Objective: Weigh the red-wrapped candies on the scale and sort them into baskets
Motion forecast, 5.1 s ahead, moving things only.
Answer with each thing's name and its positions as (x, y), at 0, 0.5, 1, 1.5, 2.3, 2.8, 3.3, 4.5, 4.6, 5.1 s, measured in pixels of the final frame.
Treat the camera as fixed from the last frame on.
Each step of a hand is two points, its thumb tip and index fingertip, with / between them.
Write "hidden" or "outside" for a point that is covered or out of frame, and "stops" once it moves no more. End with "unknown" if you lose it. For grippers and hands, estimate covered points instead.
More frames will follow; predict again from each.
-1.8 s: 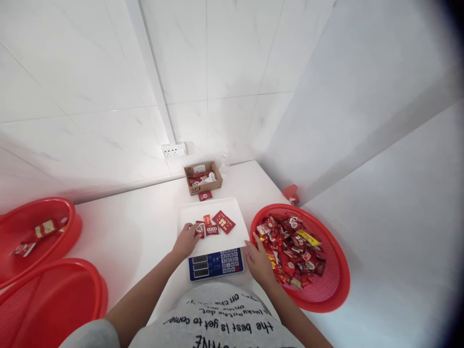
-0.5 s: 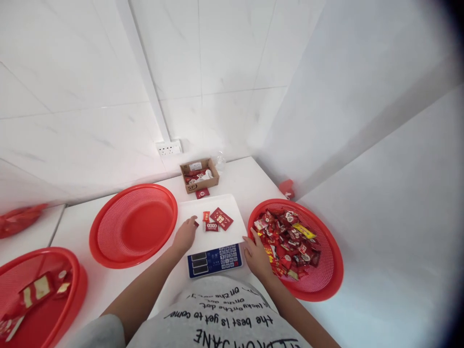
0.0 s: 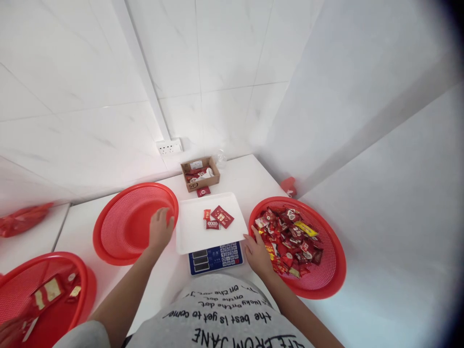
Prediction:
small red candy: (180, 225) (161, 229) stops
red candy with white lettering: (212, 224) (213, 221) (173, 212) (168, 218) stops
flat red and white packet: (223, 217) (223, 217) (223, 217) (223, 217) (179, 208) (147, 228) stops
left hand: (173, 217)/(171, 209) (215, 224)/(213, 216) (176, 213)/(175, 211) (196, 219)/(194, 209) (178, 213)/(173, 202) (168, 237)/(167, 227) (174, 227)/(169, 218) (180, 231)/(177, 220) (181, 231)/(178, 220) (188, 232)/(185, 221)
right hand: (249, 246)/(243, 235) (249, 245)/(243, 235) (248, 245)/(243, 235) (248, 245)/(243, 235) (247, 245)/(244, 233) (263, 252)/(264, 240) unknown

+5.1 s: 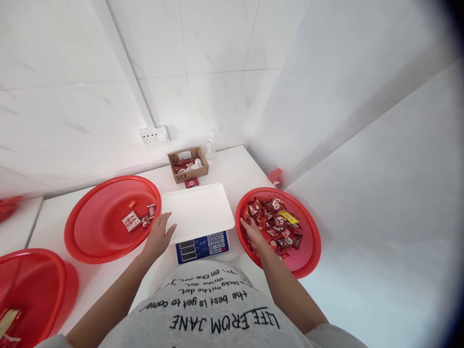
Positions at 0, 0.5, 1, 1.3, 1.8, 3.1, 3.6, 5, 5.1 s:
plain red pouch: hidden hidden (245, 213) (197, 213) stops
small red candy: hidden hidden hidden (227, 226) (205, 227) stops
dark red candy: hidden hidden hidden hidden hidden hidden (255, 221) (197, 223) (197, 222)
left hand: (174, 224)/(171, 213) (177, 226)/(175, 215) (188, 229)/(188, 218) (195, 233)/(195, 221) (200, 235)/(200, 220) unknown
right hand: (241, 218)/(243, 215) (246, 222)/(246, 218) (251, 220)/(252, 221) (225, 215)/(225, 210) (231, 213)/(232, 207) (253, 232)/(250, 226) (250, 220)/(249, 218) (244, 238)/(240, 232) (244, 238)/(239, 234)

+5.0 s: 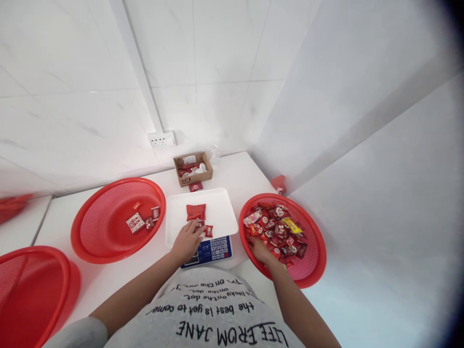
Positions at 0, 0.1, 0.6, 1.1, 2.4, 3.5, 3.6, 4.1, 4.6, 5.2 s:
plain red pouch: (196, 212) (196, 212) (194, 208) (193, 209) (196, 202) stops
small red candy: (209, 231) (209, 231) (208, 220) (213, 215) stops
small orange candy: hidden hidden hidden (219, 235) hidden (190, 215) stops
red candy with white logo: hidden hidden hidden hidden hidden hidden hidden hidden (257, 224) (210, 240)
left hand: (201, 236)/(205, 227) (206, 241)/(211, 231) (204, 232)/(209, 219) (216, 239)/(218, 240) (205, 220)/(204, 209) (199, 239)/(197, 227) (200, 240)/(199, 228) (199, 243)/(197, 232) (200, 242)/(199, 231) (213, 238)/(213, 244)
right hand: (248, 244)/(243, 238) (247, 244)/(242, 240) (248, 245)/(243, 243) (219, 235)/(219, 232) (237, 242)/(240, 228) (248, 230)/(246, 224) (248, 230)/(247, 223) (248, 230)/(246, 229) (255, 225)/(253, 223) (211, 238)/(208, 231)

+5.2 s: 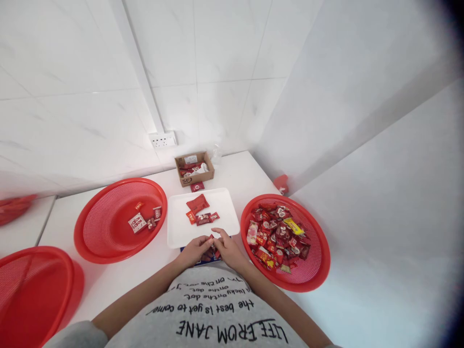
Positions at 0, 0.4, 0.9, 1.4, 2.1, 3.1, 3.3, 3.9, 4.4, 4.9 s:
plain red pouch: (198, 204) (198, 204) (197, 200) (194, 199) (192, 204) (193, 206) (188, 208) (187, 215) (187, 216) (187, 219)
dark red candy: (204, 218) (204, 218) (206, 216) (209, 214) (211, 214) (214, 222) stops
red candy with white logo: (212, 241) (195, 230) hidden hidden (206, 232) (210, 211) (210, 213) (210, 212) (209, 211) (206, 210)
left hand: (215, 239)/(215, 245) (197, 227)/(194, 221) (212, 223)/(213, 212) (214, 216)/(210, 202) (210, 229)/(214, 211) (211, 208)/(210, 204) (206, 218)/(207, 210) (210, 226)/(211, 213) (210, 224)/(211, 212) (208, 225)/(207, 213)
right hand: (213, 239)/(210, 232) (232, 236)/(230, 229) (251, 237)/(249, 230) (249, 237)/(246, 233) (249, 237)/(246, 234) (250, 237)/(246, 233) (252, 239)/(251, 232) (249, 241)/(249, 233) (251, 236)/(249, 228) (262, 239)/(260, 229)

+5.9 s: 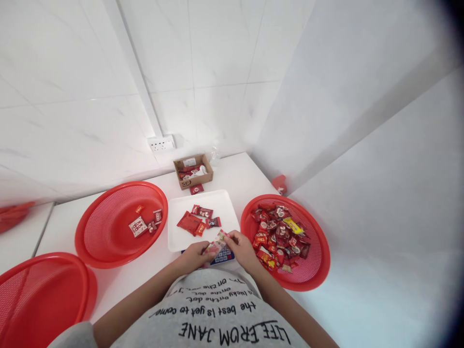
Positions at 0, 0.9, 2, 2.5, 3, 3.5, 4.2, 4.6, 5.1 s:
long pink candy packet: (217, 245) (218, 246) (211, 234) (214, 215) (217, 211) (231, 241) (264, 228) stops
red plastic basket: (40, 303) (40, 303) (40, 303) (40, 303) (40, 303) (40, 303) (112, 278) (116, 248) (116, 248)
left hand: (217, 253)/(212, 257) (218, 257)/(215, 257) (204, 229)/(202, 240) (206, 244)/(207, 243) (209, 224)/(213, 218) (215, 250)/(220, 238) (172, 246)/(165, 226) (179, 243)/(177, 225) (203, 232)/(201, 222)
right hand: (224, 236)/(226, 242) (224, 237)/(227, 244) (222, 238)/(224, 249) (215, 237)/(213, 233) (243, 237)/(240, 235) (235, 236)/(233, 237) (241, 243)/(244, 230) stops

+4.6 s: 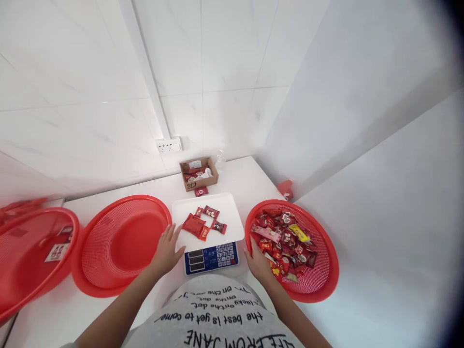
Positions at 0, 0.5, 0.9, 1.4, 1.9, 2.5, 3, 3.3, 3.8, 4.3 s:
plain red pouch: (194, 225) (192, 224) (180, 227) (168, 230) (157, 232) stops
dark red candy: (219, 227) (219, 227) (219, 227) (219, 227) (224, 227) (216, 224) (209, 218) (179, 211) (133, 232) (133, 232)
small orange candy: (204, 233) (205, 231) (196, 226) hidden hidden hidden hidden hidden hidden hidden
left hand: (182, 244)/(181, 226) (207, 234)/(205, 224) (197, 226)/(200, 219) (175, 225)/(169, 213) (226, 230)/(224, 213) (218, 227)/(214, 225) (211, 218)/(209, 221) (184, 209)/(178, 214) (171, 232)/(164, 222) (172, 237)/(167, 223)
right hand: (247, 248)/(250, 236) (246, 248)/(249, 236) (246, 248)/(249, 236) (246, 248)/(249, 236) (247, 248)/(249, 235) (247, 248)/(249, 235) (247, 248)/(249, 235) (246, 248)/(249, 235) (254, 233)/(256, 225) (257, 242)/(251, 233)

